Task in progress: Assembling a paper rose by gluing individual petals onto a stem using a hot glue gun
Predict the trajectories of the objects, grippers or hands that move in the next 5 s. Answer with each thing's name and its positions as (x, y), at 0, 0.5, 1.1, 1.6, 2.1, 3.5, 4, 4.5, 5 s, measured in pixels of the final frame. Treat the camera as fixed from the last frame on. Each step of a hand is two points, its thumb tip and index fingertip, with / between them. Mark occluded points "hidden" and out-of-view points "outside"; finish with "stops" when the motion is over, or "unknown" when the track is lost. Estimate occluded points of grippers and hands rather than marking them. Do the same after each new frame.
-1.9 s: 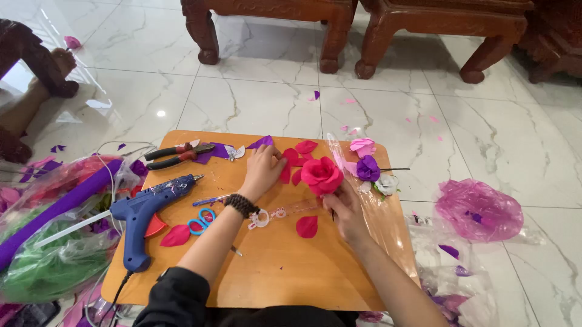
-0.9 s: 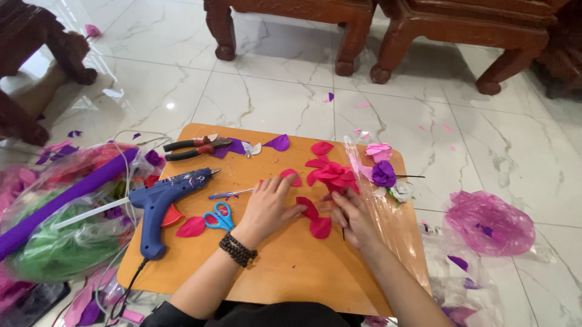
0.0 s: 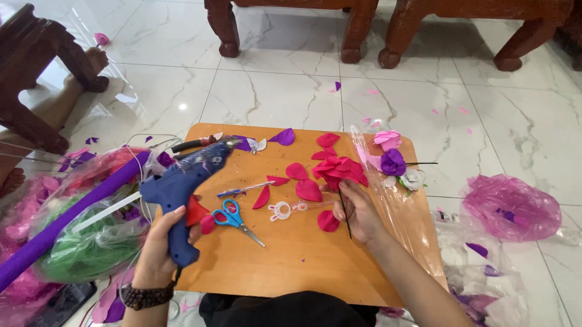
red paper rose on a stem: (340, 172) (341, 173) (343, 174) (343, 173) (343, 170) (336, 182) (334, 193) (333, 209) (324, 207)
blue hot glue gun: (179, 186) (250, 200) (256, 201) (255, 205) (262, 210) (187, 190) stops
left hand: (182, 208)/(200, 201) (250, 219)/(246, 229) (258, 221)/(253, 229) (263, 231)/(259, 229) (270, 233)/(272, 227) (332, 231)/(324, 194) (327, 237)/(323, 201) (311, 238)/(323, 210) (306, 236)/(316, 207)
right hand: (341, 185)/(330, 182) (339, 190)/(340, 188) (337, 191)/(339, 188) (337, 189)/(340, 190) (348, 184)/(349, 188) (336, 206)/(329, 193) (332, 213)/(337, 187) (330, 222)/(344, 202) (329, 219)/(340, 203)

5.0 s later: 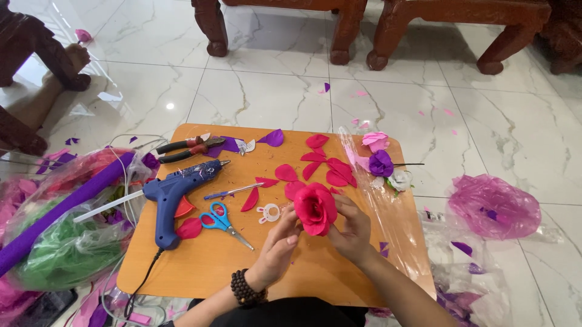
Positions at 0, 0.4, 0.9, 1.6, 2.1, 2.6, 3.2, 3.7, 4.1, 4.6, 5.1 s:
red paper rose on a stem: (315, 209) (310, 188) (301, 193) (308, 191) (310, 191) (310, 190) (310, 191) (301, 191) (299, 193) stops
blue hot glue gun: (174, 193) (174, 193) (169, 189) (233, 215) (249, 219) (249, 221) (250, 222) (182, 203) (141, 205) (146, 206) (149, 205)
left hand: (296, 238)/(306, 209) (189, 211)/(212, 231) (173, 200)/(167, 206) (242, 258)/(249, 243) (255, 255)/(259, 246) (253, 257)/(256, 250) (254, 258)/(254, 252) (203, 245)/(210, 250) (154, 220)/(159, 214) (155, 218)/(158, 221) (146, 217)/(153, 218)
right hand: (319, 220)/(330, 204) (314, 205)/(323, 189) (309, 208)/(314, 191) (310, 206)/(319, 192) (312, 206)/(320, 191) (311, 206)/(319, 192) (311, 205)/(320, 192) (313, 205)/(313, 189) (314, 206)/(310, 195) stops

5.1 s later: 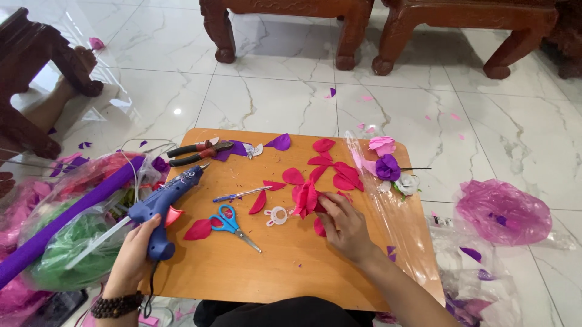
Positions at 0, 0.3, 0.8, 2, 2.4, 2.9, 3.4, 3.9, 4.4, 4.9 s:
red paper rose on a stem: (306, 198) (305, 201) (295, 233) (306, 218) (326, 216) (347, 199) (347, 196) (323, 217) (316, 219) (314, 220)
left hand: (158, 217)/(164, 219) (171, 220)/(156, 247) (284, 224)/(297, 209) (269, 206)/(283, 188) (293, 232)/(300, 232) (239, 220)/(246, 203) (266, 285)/(266, 299) (311, 211)/(309, 203) (299, 198)/(300, 203) (302, 209)/(301, 212)
right hand: (321, 210)/(321, 198) (318, 213)/(318, 202) (314, 230)/(304, 227) (318, 230)/(325, 214) (321, 228)/(335, 198) (334, 212)/(351, 187) (339, 209)/(354, 191) (322, 222)/(330, 202) (314, 223)/(325, 208) (316, 224)/(323, 211)

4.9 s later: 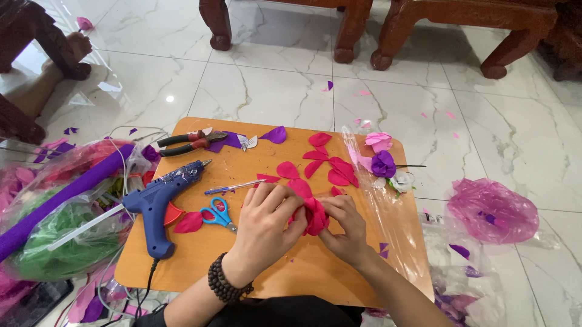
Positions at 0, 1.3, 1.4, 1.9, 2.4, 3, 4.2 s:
red paper rose on a stem: (311, 215) (306, 214) (307, 217) (309, 229) (309, 228) (330, 198) (311, 225)
left hand: (299, 204)/(299, 207) (288, 203)/(288, 205) (283, 205)/(283, 209) (297, 217)/(297, 220) (289, 211)/(290, 225) (81, 304)/(88, 304) (309, 228)/(305, 223)
right hand: (312, 219)/(320, 207) (311, 220)/(318, 206) (311, 218)/(316, 204) (310, 231)/(308, 214) (310, 229)/(305, 210) (328, 207)/(338, 186) (317, 228)/(309, 212)

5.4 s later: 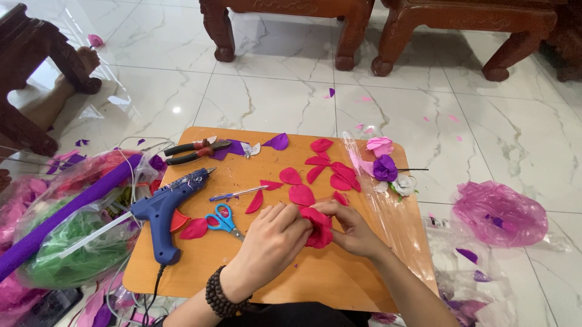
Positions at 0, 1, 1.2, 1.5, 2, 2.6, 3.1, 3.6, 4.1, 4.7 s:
red paper rose on a stem: (315, 227) (315, 225) (317, 228) (317, 234) (319, 233) (318, 233) (331, 229) (339, 224) (341, 228) (336, 238)
left hand: (312, 227)/(305, 228) (305, 229)/(308, 224) (302, 224)/(298, 198) (307, 228)/(309, 213) (302, 223)/(304, 209) (302, 224)/(309, 210) (308, 230)/(308, 210) (304, 221)/(318, 219) (311, 229)/(319, 238) (316, 237)/(319, 239)
right hand: (319, 231)/(311, 213) (325, 227)/(312, 211) (328, 230)/(317, 214) (326, 230)/(315, 216) (330, 228)/(317, 219) (331, 227)/(313, 214) (327, 224)/(314, 213) (329, 221)/(316, 216) (345, 244)/(333, 243) (335, 221)/(322, 229)

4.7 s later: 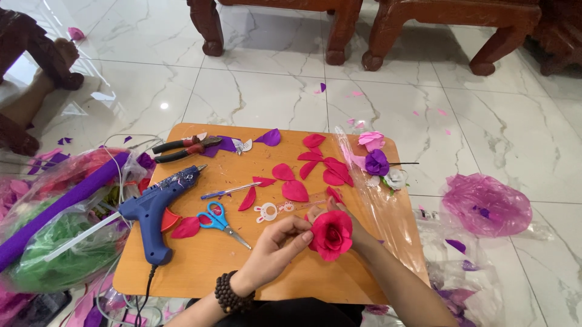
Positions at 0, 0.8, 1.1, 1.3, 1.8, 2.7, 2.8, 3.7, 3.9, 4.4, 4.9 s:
red paper rose on a stem: (331, 234) (324, 250) (314, 237) (313, 236) (335, 194) (345, 163) (343, 164) (347, 164) (362, 169) (371, 174) (387, 170)
red paper petal: (295, 191) (295, 191) (295, 191) (295, 191) (295, 191) (302, 195) (303, 195) (308, 208) stops
red paper petal: (283, 172) (283, 172) (283, 172) (283, 172) (283, 172) (283, 172) (283, 172) (304, 185) (286, 186) hidden hidden
left hand: (311, 235)/(314, 236) (315, 234)/(313, 239) (301, 219)/(301, 227) (290, 211)/(296, 229) (234, 214)/(223, 218) (290, 195)/(284, 192) (294, 194)/(286, 187) (305, 191)/(300, 158) (289, 190)/(289, 179) (304, 207)/(299, 203) (307, 213)/(299, 202)
right hand: (329, 217)/(316, 225) (322, 207)/(314, 228) (321, 220)/(320, 232) (320, 221)/(304, 232) (329, 208)/(324, 183) (346, 182)/(338, 175) (341, 182)/(335, 177) (334, 181)/(333, 177) (346, 182)/(343, 181) (350, 185)/(349, 185) (367, 181)/(365, 183)

